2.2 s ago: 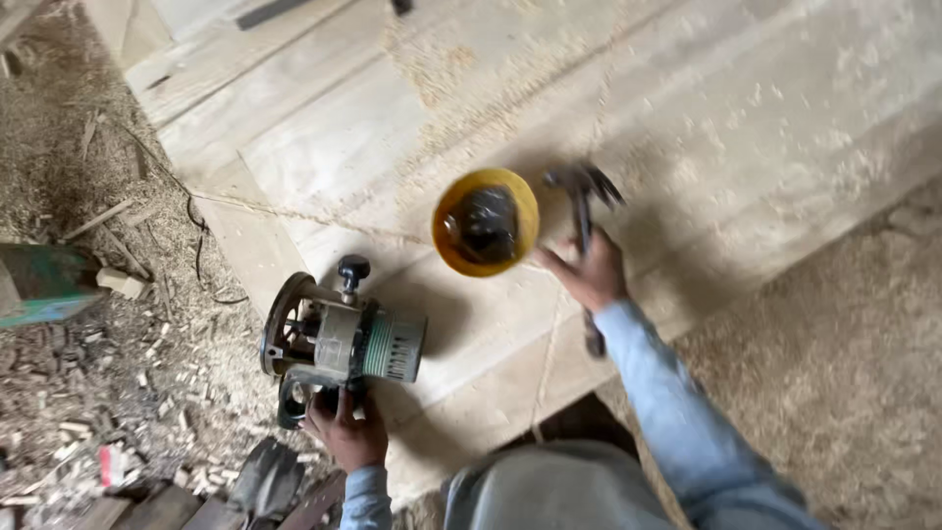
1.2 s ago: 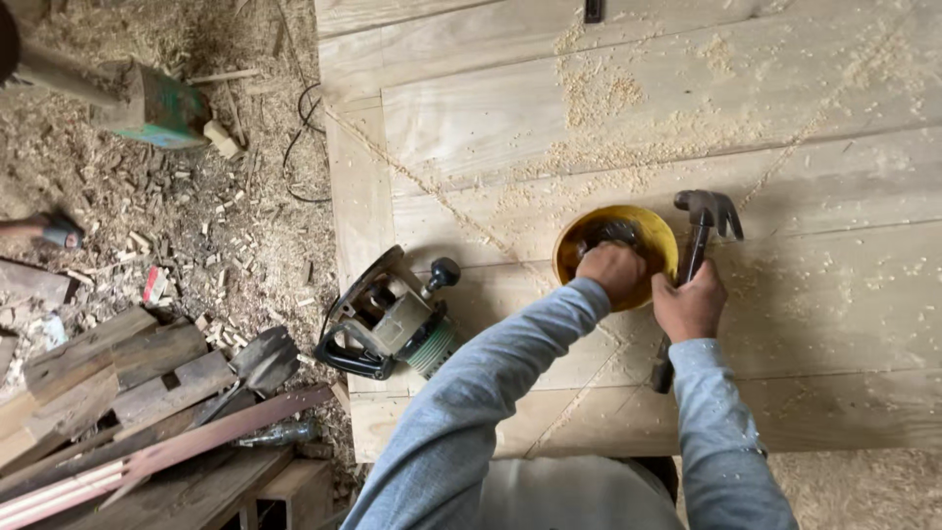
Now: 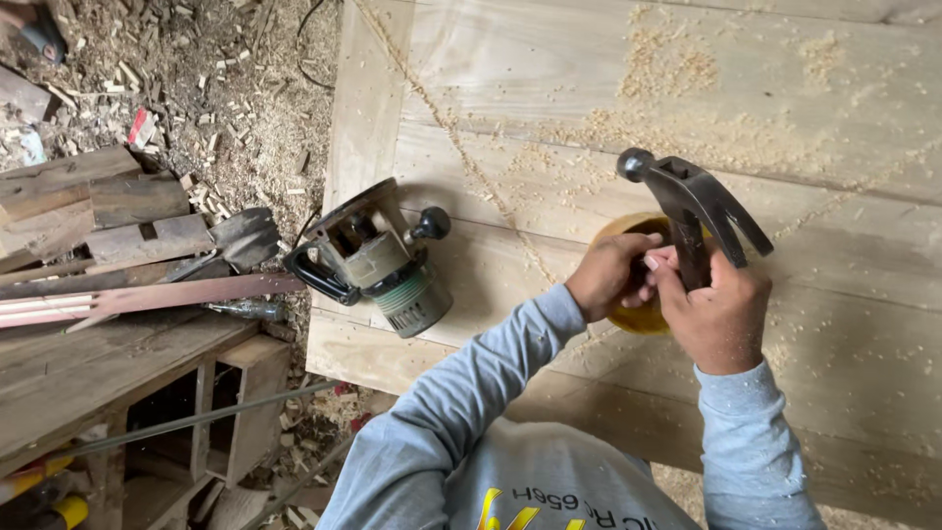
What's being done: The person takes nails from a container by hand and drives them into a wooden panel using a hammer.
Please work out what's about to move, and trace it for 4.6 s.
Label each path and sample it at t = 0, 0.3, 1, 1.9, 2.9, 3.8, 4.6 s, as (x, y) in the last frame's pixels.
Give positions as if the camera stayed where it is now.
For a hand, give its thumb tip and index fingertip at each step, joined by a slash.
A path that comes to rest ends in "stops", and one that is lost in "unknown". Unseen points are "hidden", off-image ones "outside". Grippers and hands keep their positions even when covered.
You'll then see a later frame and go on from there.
claw hammer with dark handle: (689, 243) (690, 179) outside outside outside (678, 11) (684, 18)
small metal nail: (652, 255) (625, 190) outside outside hidden hidden hidden
left hand: (650, 234)/(657, 267) (620, 196)/(634, 204) outside outside outside (631, 59)/(642, 27) (637, 65)/(642, 70)
right hand: (655, 258)/(671, 258) (635, 182)/(653, 195) outside/(675, 20) outside outside (636, 48)/(657, 21) (647, 59)/(671, 36)

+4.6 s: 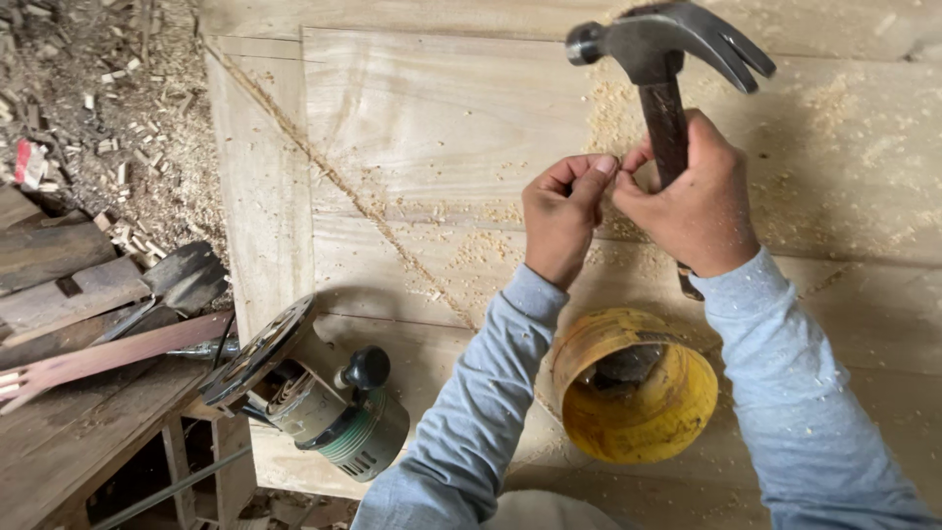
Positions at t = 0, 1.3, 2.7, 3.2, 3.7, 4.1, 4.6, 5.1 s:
claw hammer with dark handle: (667, 125) (686, 97) (615, 75) (645, 84) (677, 118) (758, 140) (799, 164) (802, 132)
small metal nail: (617, 165) (532, 24) hidden hidden hidden hidden hidden hidden
small metal nail: hidden hidden hidden hidden (612, 154) (666, 190) (607, 91) (651, 37)
left hand: (605, 166)/(612, 166) (528, 27)/(525, 24) (460, 49)/(475, 2) (512, 89)/(523, 47) (592, 141)/(606, 95) (656, 197)/(658, 187) (607, 98)/(606, 104) (647, 40)/(640, 35)
right hand: (618, 173)/(650, 150) (649, 112)/(674, 129) (594, 88)/(611, 75) (605, 111)/(630, 107) (620, 157)/(648, 114) (685, 182)/(727, 165) (729, 185)/(765, 184) (762, 142)/(775, 165)

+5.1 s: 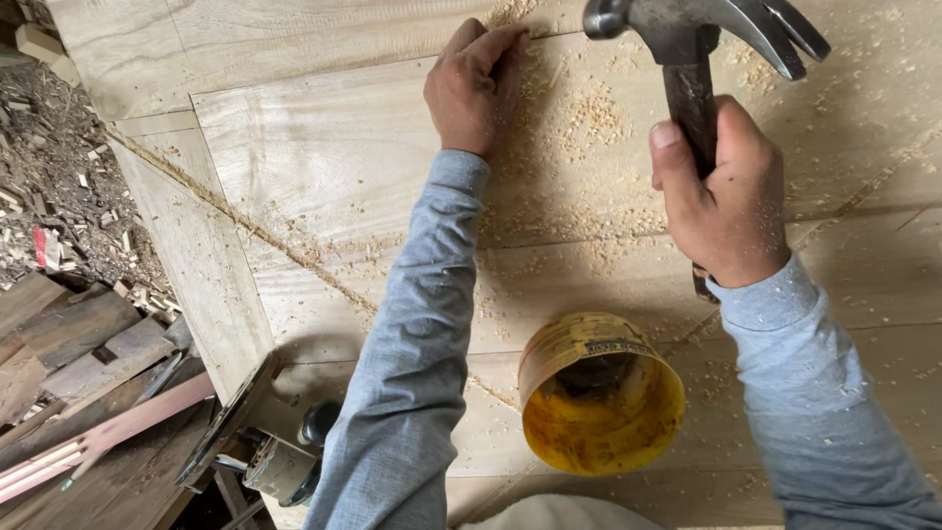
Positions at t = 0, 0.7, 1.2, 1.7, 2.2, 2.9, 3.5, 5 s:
claw hammer with dark handle: (692, 112) (613, 83) (664, 103) (586, 82) (706, 238) (725, 401) (926, 345) (777, 52)
round yellow container: (602, 395) (602, 395) (602, 395) (602, 395) (602, 395) (583, 399) (533, 427) (533, 427)
small metal nail: hidden hidden hidden hidden (524, 328) (560, 448) (673, 131) (672, 16)
left hand: (522, 35)/(515, 30) (514, 51)/(518, 34) (440, 59)/(454, 1) (419, 121)/(411, 79) (510, 335)/(526, 344) (554, 465)/(555, 440) (670, 141)/(660, 128) (665, 30)/(670, 17)
right hand: (648, 133)/(676, 151) (598, 95)/(623, 98) (608, 116)/(625, 111) (580, 99)/(602, 98) (685, 271)/(702, 275) (729, 431)/(729, 426) (929, 369)/(922, 369) (778, 64)/(802, 69)

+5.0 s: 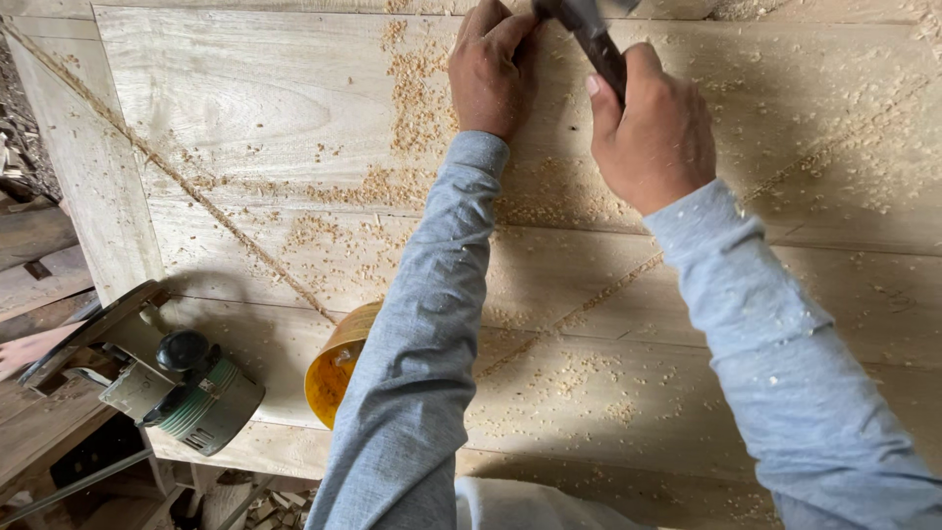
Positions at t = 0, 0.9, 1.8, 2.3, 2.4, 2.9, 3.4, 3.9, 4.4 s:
claw hammer with dark handle: (609, 66) (648, 64) (604, 112) (652, 157) stops
small metal nail: (441, 240) (441, 240) (441, 240) (449, 237) (450, 236) (458, 233) (359, 248) (229, 267) (336, 203)
left hand: (530, 28)/(534, 16) (278, 109)/(273, 54) (229, 257)/(234, 234) (233, 229)/(246, 222) (244, 219)/(256, 205) (439, 249)/(435, 254) (288, 284)/(299, 289) (212, 274)/(229, 276) (320, 215)/(330, 217)
right hand: (596, 74)/(622, 85) (596, 91)/(614, 101) (570, 138)/(589, 132) (336, 199)/(329, 136) (370, 187)/(376, 126) (529, 229)/(550, 177) (326, 160)/(318, 91) (495, 328)/(528, 277) (464, 343)/(446, 318)

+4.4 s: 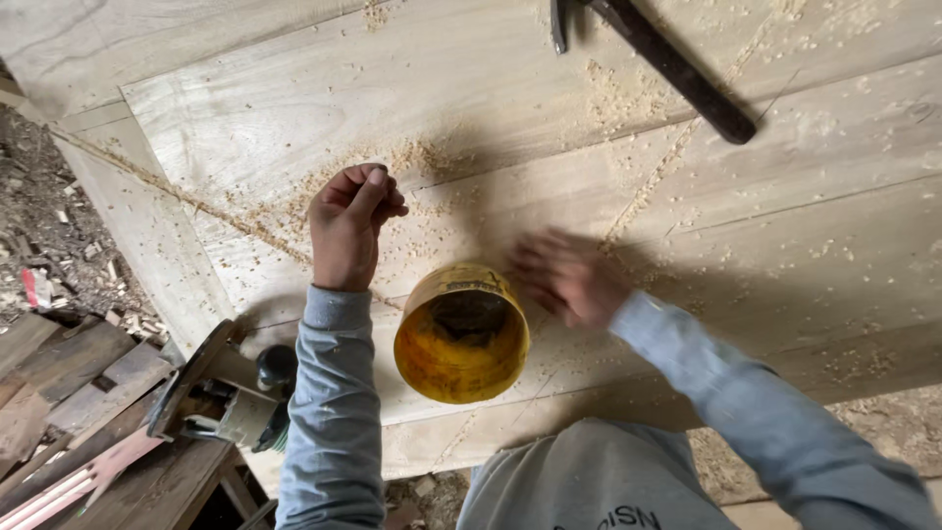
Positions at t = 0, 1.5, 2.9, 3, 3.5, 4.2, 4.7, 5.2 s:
claw hammer with dark handle: (655, 52) (667, 119) (612, 100) (609, 114) (580, 117) (721, 205) (721, 205) (694, 289)
round yellow container: (462, 334) (462, 334) (462, 334) (462, 334) (393, 302) (344, 250) stops
small metal nail: (383, 169) (500, 65) hidden hidden hidden hidden hidden hidden
small metal nail: hidden hidden hidden hidden hidden (467, 338) (472, 318) (539, 234)
left hand: (376, 175)/(384, 175) (492, 65)/(490, 65) (406, 117)/(424, 102) (427, 245)/(446, 258) (396, 276)/(396, 272) (469, 345)/(464, 344) (474, 329)/(473, 321) (531, 241)/(533, 234)
right hand: (529, 269)/(507, 251) (643, 136)/(642, 149) (575, 140)/(587, 146) (576, 138)/(587, 140) (579, 144)/(595, 153) (506, 302)/(499, 261) (702, 281)/(747, 252) (676, 305)/(674, 310)

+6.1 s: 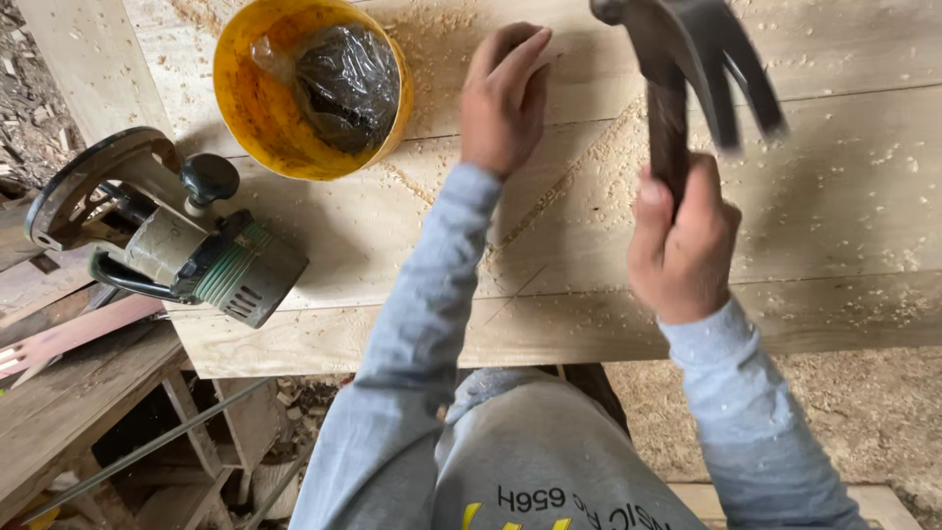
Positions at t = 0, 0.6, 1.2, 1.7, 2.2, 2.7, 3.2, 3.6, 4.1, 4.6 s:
claw hammer with dark handle: (668, 135) (613, 116) (622, 128) (708, 278) (706, 303) (696, 313) (682, 357) (664, 351) (672, 345) (622, 310)
small metal nail: hidden hidden hidden (506, 252) (508, 221) (552, 236) (557, 238) stops
left hand: (544, 59)/(546, 32) (339, 96)/(338, 101) (341, 116)/(330, 112) (504, 254)/(504, 245) (505, 241)/(506, 249) (546, 242)/(549, 238) (555, 245)/(555, 240) stops
right hand: (642, 179)/(643, 184) (607, 145)/(617, 157) (620, 163)/(635, 168) (694, 295)/(700, 297) (694, 323)/(699, 328) (682, 333)/(684, 342) (677, 391)/(658, 385) (666, 379)/(646, 374) (672, 373)/(653, 370) (610, 328)/(618, 334)

